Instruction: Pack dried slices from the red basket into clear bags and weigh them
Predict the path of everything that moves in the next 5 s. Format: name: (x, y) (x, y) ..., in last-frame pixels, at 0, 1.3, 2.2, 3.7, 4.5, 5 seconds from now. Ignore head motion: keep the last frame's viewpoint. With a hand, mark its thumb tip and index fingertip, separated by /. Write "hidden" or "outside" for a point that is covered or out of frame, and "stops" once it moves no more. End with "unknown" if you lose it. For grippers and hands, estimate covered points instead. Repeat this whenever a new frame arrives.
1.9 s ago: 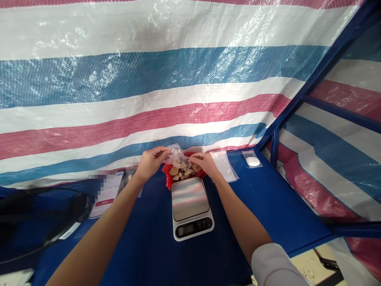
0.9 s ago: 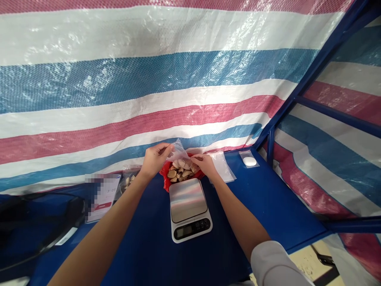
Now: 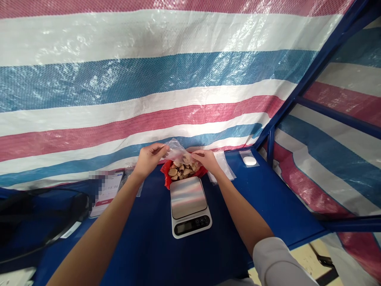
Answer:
clear zip bag: (177, 153) (183, 180) (179, 198) (183, 194) (201, 186) (221, 167)
left hand: (171, 147)/(170, 150) (170, 175)/(170, 172) (185, 185)/(184, 181) (175, 176)/(175, 177) (194, 168)/(196, 170) (222, 176)/(224, 175)
right hand: (192, 156)/(190, 157) (195, 172)/(194, 168) (187, 179)/(186, 175) (188, 173)/(188, 171) (207, 167)/(206, 167) (222, 151)/(221, 152)

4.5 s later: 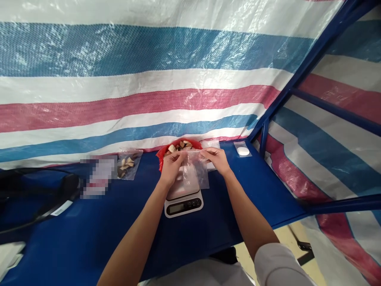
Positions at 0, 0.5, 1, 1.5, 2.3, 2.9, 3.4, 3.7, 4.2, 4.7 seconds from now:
clear zip bag: (194, 170) (215, 154) stops
left hand: (188, 152)/(190, 155) (215, 161)/(217, 161) (218, 172)/(217, 167) (217, 171)/(217, 167) (216, 173)/(215, 168) (195, 170)/(194, 165) (157, 179)/(156, 170) (160, 182)/(158, 171) (160, 182)/(157, 171) (156, 179)/(155, 172)
right hand: (201, 152)/(199, 153) (216, 139)/(216, 141) (216, 141)/(215, 136) (209, 151)/(204, 148) (208, 153)/(203, 149) (209, 166)/(204, 162) (202, 179)/(198, 170) (202, 179)/(199, 169) unknown

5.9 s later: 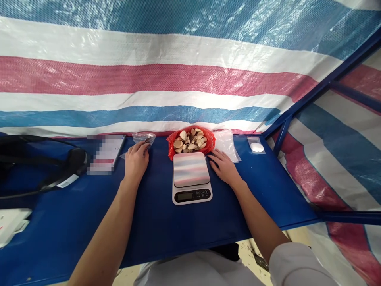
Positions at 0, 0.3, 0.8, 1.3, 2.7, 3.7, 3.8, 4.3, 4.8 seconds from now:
clear zip bag: (142, 143) (143, 144) (148, 144) (175, 150) (175, 161) (173, 158) (173, 158) (174, 159) (176, 155)
left hand: (146, 150)/(150, 145) (147, 150)/(151, 145) (151, 150)/(154, 146) (175, 156)/(174, 148) (184, 142)/(180, 153) (179, 144)/(177, 148) (181, 145)/(178, 149) (181, 149)/(178, 153) (176, 148)/(171, 154)
right hand: (211, 162)/(207, 156) (212, 161)/(207, 156) (213, 160)/(207, 155) (203, 154)/(196, 143) (184, 151)/(179, 149) (178, 148)/(176, 149) (179, 148)/(178, 150) (182, 149)/(182, 150) (189, 144)/(189, 146)

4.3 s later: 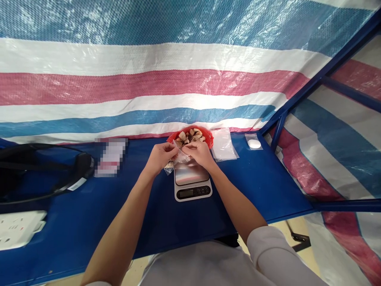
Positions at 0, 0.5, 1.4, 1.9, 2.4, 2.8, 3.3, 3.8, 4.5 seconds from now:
clear zip bag: (174, 160) (176, 156) (177, 149) (175, 151) (176, 149) (181, 141) (185, 130) (187, 127) (190, 122)
left hand: (181, 150)/(178, 154) (175, 149)/(172, 155) (182, 162)/(176, 140) (181, 156)/(176, 139) (179, 156)/(173, 143) (175, 146)/(170, 145) (181, 131)/(175, 129) (180, 120)/(176, 121) (184, 116)/(180, 117)
right hand: (182, 149)/(182, 151) (188, 145)/(188, 146) (187, 147)/(185, 148) (178, 146)/(179, 148) (182, 141)/(180, 143) (191, 133)/(190, 133) (199, 124)/(197, 123) (199, 127)/(197, 128) (200, 126)/(198, 128)

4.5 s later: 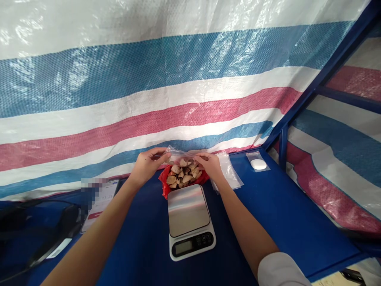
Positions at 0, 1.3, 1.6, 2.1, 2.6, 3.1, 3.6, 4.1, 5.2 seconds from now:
clear zip bag: (182, 156) (176, 156) (174, 157) (168, 159) (158, 173) (171, 187) (175, 204) (182, 206) (188, 211)
left hand: (172, 154)/(170, 152) (170, 151)/(169, 155) (168, 149)/(167, 151) (157, 152)/(158, 153) (146, 172)/(148, 169) (159, 192)/(162, 186) (169, 200)/(170, 190) (180, 195)/(180, 192) (181, 189)/(182, 188)
right hand: (194, 157)/(194, 158) (191, 159)/(190, 160) (190, 159)/(189, 159) (185, 160)/(184, 161) (177, 162)/(178, 161) (188, 184)/(189, 174) (189, 193)/(188, 187) (193, 184)/(193, 175) (191, 187)/(193, 183)

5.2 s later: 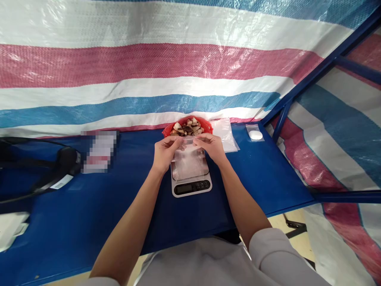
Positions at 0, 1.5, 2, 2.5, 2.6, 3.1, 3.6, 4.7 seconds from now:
clear zip bag: (189, 160) (224, 135) stops
left hand: (185, 139)/(184, 141) (226, 151)/(226, 148) (225, 152)/(223, 148) (223, 154)/(221, 148) (222, 155)/(222, 148) (213, 151)/(215, 144) (161, 163)/(163, 154) (164, 164)/(162, 152)
right hand: (193, 140)/(194, 140) (231, 119)/(228, 121) (230, 127)/(228, 122) (218, 136)/(212, 132) (218, 136)/(212, 132) (221, 139)/(215, 136) (213, 162)/(208, 156) (212, 163)/(207, 155)

